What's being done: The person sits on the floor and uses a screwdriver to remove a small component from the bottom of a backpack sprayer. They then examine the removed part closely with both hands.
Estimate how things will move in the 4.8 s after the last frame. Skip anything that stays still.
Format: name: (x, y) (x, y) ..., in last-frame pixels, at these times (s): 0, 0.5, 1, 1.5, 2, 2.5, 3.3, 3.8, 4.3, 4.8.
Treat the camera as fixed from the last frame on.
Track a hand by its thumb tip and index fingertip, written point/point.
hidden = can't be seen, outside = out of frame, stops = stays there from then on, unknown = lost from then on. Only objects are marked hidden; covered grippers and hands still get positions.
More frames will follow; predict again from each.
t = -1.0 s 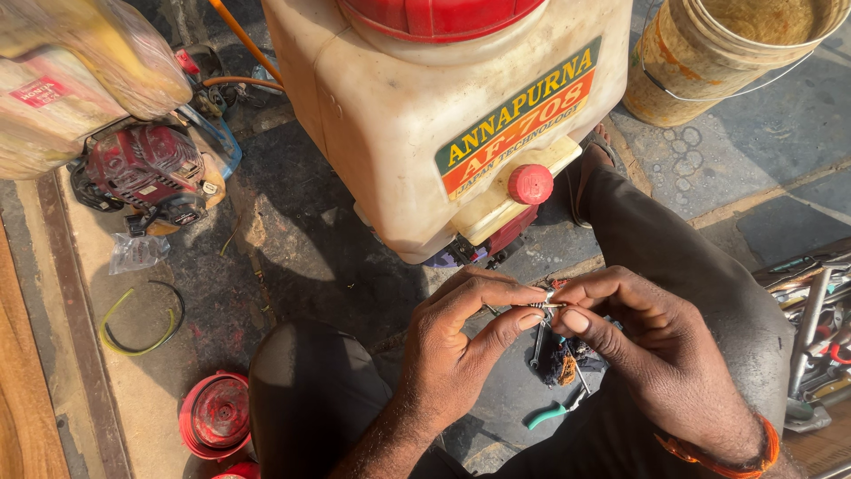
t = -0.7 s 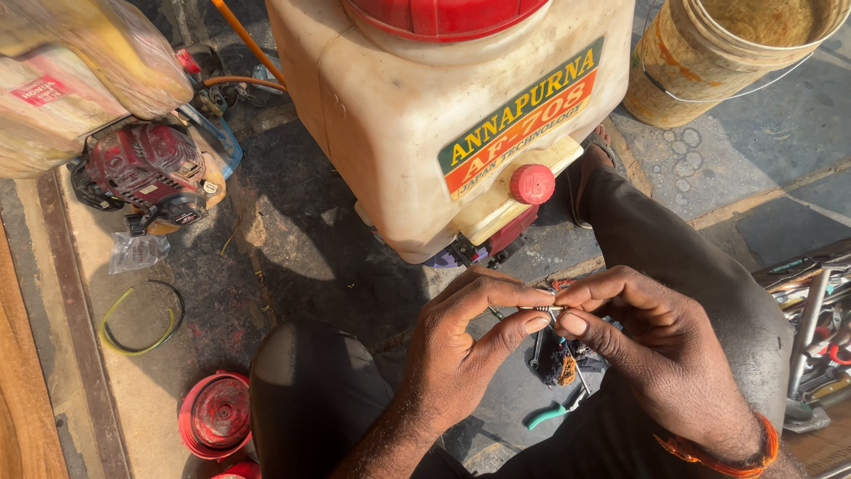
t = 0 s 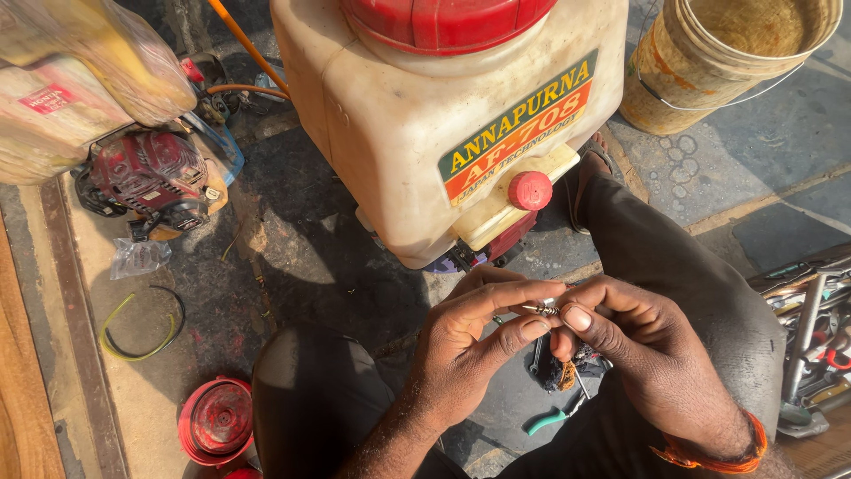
left hand: (539, 326)/(548, 292) (528, 319)/(526, 301) (533, 321)/(530, 305) (536, 325)/(533, 306) (534, 322)/(531, 304) (535, 324)/(531, 307) (537, 323)/(532, 307) (535, 315)/(529, 299) (546, 328)/(537, 310) (544, 327)/(537, 310)

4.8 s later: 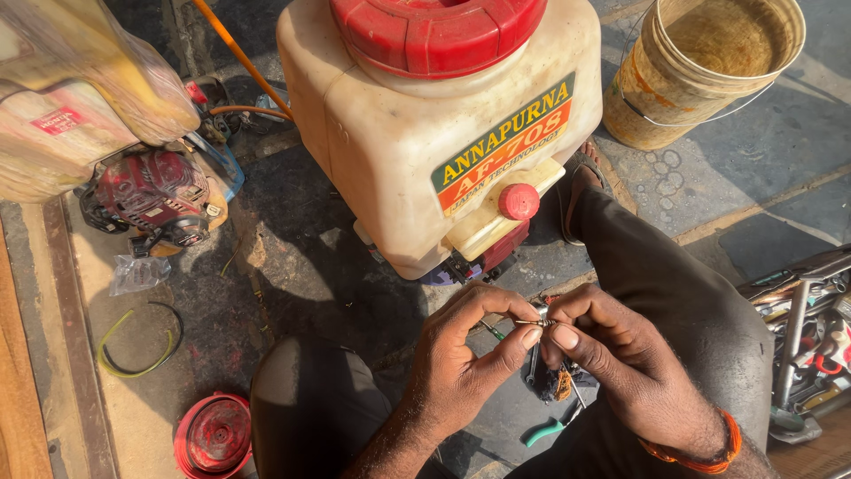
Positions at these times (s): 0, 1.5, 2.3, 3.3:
right hand: (571, 333)/(551, 343) (568, 336)/(553, 334) (569, 320)/(550, 323) (572, 335)/(553, 330)

